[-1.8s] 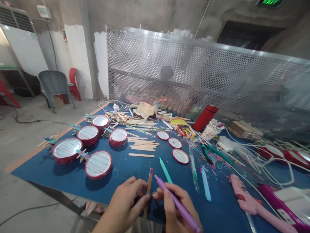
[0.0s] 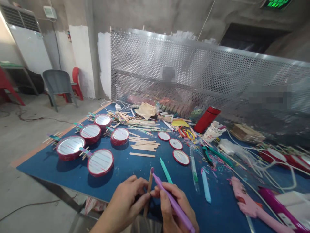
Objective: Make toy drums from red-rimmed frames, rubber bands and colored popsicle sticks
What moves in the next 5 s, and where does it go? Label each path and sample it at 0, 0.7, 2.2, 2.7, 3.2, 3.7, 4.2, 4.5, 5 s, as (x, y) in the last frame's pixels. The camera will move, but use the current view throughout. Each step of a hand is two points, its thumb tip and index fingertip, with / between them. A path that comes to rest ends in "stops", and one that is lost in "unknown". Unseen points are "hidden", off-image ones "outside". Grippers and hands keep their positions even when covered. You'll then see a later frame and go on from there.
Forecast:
wooden popsicle stick: (149, 192) (149, 192) (150, 192) (150, 192) (150, 192) (147, 187) (147, 183) stops
purple marker: (173, 202) (173, 202) (177, 203) (178, 203) (177, 204) (182, 199) hidden hidden hidden
teal marker: (167, 172) (167, 172) (167, 172) (167, 172) (167, 172) (167, 172) (167, 172) (159, 166) (176, 181)
left hand: (150, 192)/(147, 197) (150, 191)/(148, 199) (149, 192)/(148, 198) (149, 192)/(148, 197) (148, 191)/(147, 198) (147, 188)/(147, 194) (146, 184)/(147, 191) stops
right hand: (165, 189)/(162, 185) (164, 189)/(162, 185) (167, 186)/(165, 185) (168, 186)/(166, 185) (168, 188)/(166, 185) (171, 186)/(171, 179) (181, 178)/(174, 165) (167, 169)/(163, 159) (177, 171)/(171, 164)

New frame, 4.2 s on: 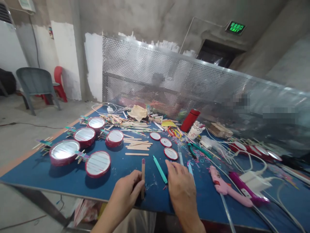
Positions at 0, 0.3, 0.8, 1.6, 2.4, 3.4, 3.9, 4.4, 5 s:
teal marker: (160, 170) (153, 163) (168, 171) (165, 189) (162, 186) stops
right hand: (171, 172)/(165, 161) (160, 165)/(156, 156) (168, 164)/(164, 159) (157, 179)/(151, 175) (155, 176)/(152, 173) (158, 173)/(155, 174) (155, 176)/(152, 173) stops

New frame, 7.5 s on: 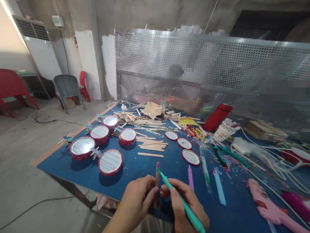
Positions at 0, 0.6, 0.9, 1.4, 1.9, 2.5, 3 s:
teal marker: (182, 203) (181, 203) (181, 203) (181, 185) (181, 179) stops
light blue marker: (219, 188) (219, 188) (219, 188) (219, 188) (219, 178) (222, 185) (180, 205)
right hand: (173, 183)/(168, 180) (171, 184)/(166, 180) (172, 184)/(167, 180) (180, 179)/(173, 167) (222, 182)/(220, 177) (225, 181)/(215, 170) (172, 195)/(167, 192)

